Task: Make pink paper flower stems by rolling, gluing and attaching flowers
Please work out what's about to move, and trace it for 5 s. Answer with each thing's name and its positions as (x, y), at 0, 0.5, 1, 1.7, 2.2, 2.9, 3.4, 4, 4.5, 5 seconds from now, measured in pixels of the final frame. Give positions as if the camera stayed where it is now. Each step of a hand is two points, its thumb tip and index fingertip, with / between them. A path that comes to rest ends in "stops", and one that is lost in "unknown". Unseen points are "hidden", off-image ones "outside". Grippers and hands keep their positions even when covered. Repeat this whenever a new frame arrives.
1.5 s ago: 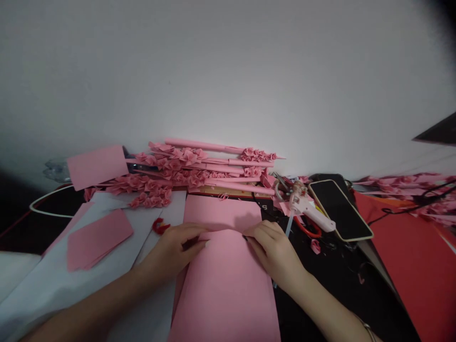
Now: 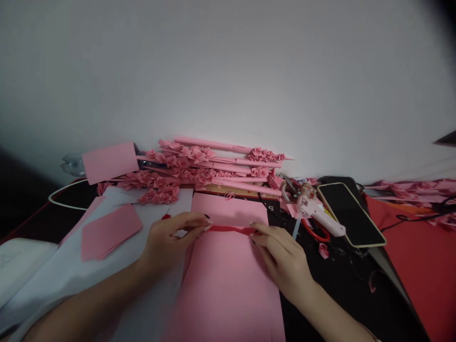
left hand: (206, 225)/(206, 222) (195, 212)/(205, 208) (208, 228)/(221, 227) (211, 236)/(227, 228) (203, 240)/(225, 228) (205, 243)/(228, 230) (193, 247)/(215, 232) (208, 227)/(211, 229) (212, 227)/(218, 226) (211, 223)/(214, 229)
right hand: (260, 242)/(251, 243) (263, 237)/(254, 235) (255, 232)/(243, 228) (248, 234)/(236, 223) (243, 241)/(234, 222) (241, 242)/(230, 222) (250, 240)/(244, 221) (249, 226)/(251, 230) (249, 232)/(249, 234) (250, 227)/(242, 231)

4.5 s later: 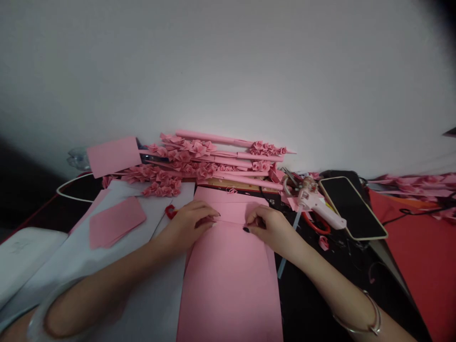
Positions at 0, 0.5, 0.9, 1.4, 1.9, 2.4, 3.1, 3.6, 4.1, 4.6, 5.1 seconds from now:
left hand: (213, 218)/(220, 218) (212, 214)/(216, 220) (206, 220)/(217, 221) (208, 226)/(219, 223) (210, 245)/(231, 222) (205, 227)/(209, 220) (211, 220)/(213, 220) (213, 220)/(212, 222) (216, 222)/(219, 226) (215, 222)/(221, 227) (210, 237)/(223, 227)
right hand: (250, 224)/(250, 226) (251, 219)/(243, 223) (249, 225)/(239, 218) (246, 236)/(235, 220) (234, 245)/(231, 221) (259, 237)/(254, 227) (260, 225)/(260, 228) (256, 227)/(254, 228) (252, 232)/(253, 235) (253, 226)/(245, 224) (245, 240)/(242, 221)

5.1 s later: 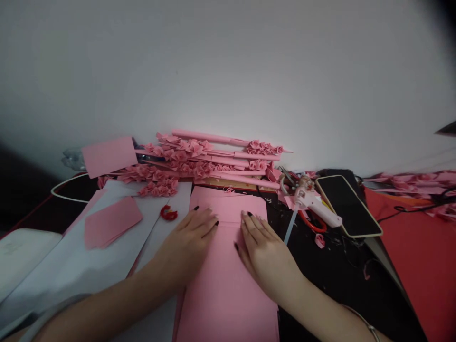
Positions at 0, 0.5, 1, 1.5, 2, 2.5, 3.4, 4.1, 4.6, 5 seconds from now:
left hand: (207, 236)/(220, 226) (215, 239)/(223, 222) (207, 224)/(205, 230) (204, 219)/(211, 217) (208, 220)/(213, 225) (208, 232)/(212, 237) (200, 235)/(203, 238) (207, 227)/(214, 228) (203, 235)/(205, 241) (214, 241)/(217, 241)
right hand: (242, 239)/(239, 220) (247, 240)/(241, 222) (258, 225)/(256, 229) (259, 224)/(254, 230) (257, 224)/(252, 229) (252, 240)/(239, 227) (253, 232)/(249, 235) (256, 232)/(248, 234) (252, 242)/(246, 243) (240, 247)/(234, 231)

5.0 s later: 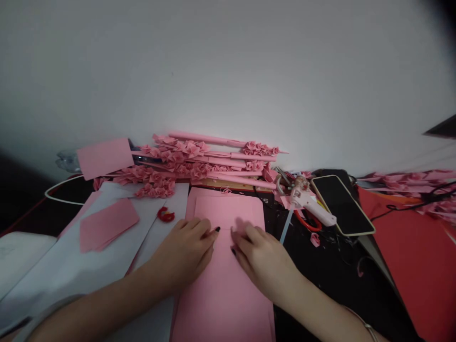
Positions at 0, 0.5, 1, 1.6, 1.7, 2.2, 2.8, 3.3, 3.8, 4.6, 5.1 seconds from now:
long pink paper sheet: (224, 280) (224, 281) (225, 280) (229, 271) (229, 271) (229, 271) (230, 271) (228, 269) (229, 265) stops
left hand: (211, 241)/(215, 241) (198, 229)/(189, 245) (199, 223)/(201, 229) (202, 224)/(201, 233) (201, 229)/(200, 237) (217, 243)/(225, 234) (203, 228)/(202, 233) (203, 226)/(205, 228) (198, 243)/(207, 240) (203, 230)/(201, 238) (205, 225)/(204, 226)
right hand: (237, 247)/(231, 231) (252, 235)/(248, 236) (255, 232)/(253, 234) (254, 230)/(247, 234) (253, 233)/(246, 234) (234, 250)/(229, 230) (254, 231)/(250, 232) (257, 230)/(251, 231) (255, 242)/(246, 231) (261, 233)/(258, 237) (260, 230)/(257, 230)

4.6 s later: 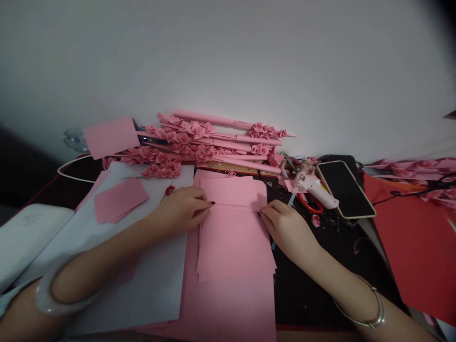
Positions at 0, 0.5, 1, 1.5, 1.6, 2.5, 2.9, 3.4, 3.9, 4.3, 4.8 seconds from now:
left hand: (209, 208)/(207, 215) (211, 203)/(210, 205) (206, 198)/(210, 202) (216, 223)/(223, 218) (220, 225)/(229, 217) (213, 204)/(214, 199) (213, 202)/(218, 203) (210, 221)/(223, 216) (219, 218)/(230, 212) (212, 208)/(209, 217) (213, 204)/(213, 207)
right hand: (264, 213)/(261, 217) (264, 210)/(261, 210) (263, 207)/(256, 210) (253, 225)/(248, 213) (248, 224)/(241, 208) (262, 212)/(257, 212) (263, 211)/(260, 211) (258, 223)/(253, 214) (244, 221)/(242, 211) (260, 215)/(258, 220) (262, 214)/(261, 214)

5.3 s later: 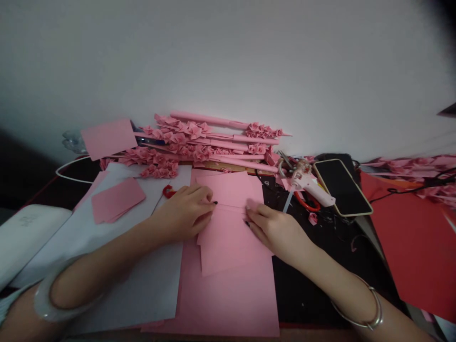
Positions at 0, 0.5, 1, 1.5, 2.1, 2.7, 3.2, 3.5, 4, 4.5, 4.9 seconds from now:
left hand: (210, 212)/(214, 211) (220, 212)/(225, 210) (211, 204)/(214, 205) (210, 201)/(214, 206) (222, 222)/(231, 212) (210, 205)/(207, 213) (211, 202)/(210, 204) (209, 200)/(210, 203) (199, 215)/(210, 215) (215, 221)/(233, 213) (214, 204)/(216, 205)
right hand: (251, 220)/(246, 213) (240, 219)/(236, 208) (253, 215)/(250, 210) (256, 208)/(251, 211) (241, 223)/(232, 209) (260, 216)/(256, 215) (262, 209)/(258, 210) (260, 207)/(256, 212) (255, 220)/(249, 218) (236, 222)/(234, 204) (254, 214)/(252, 204)

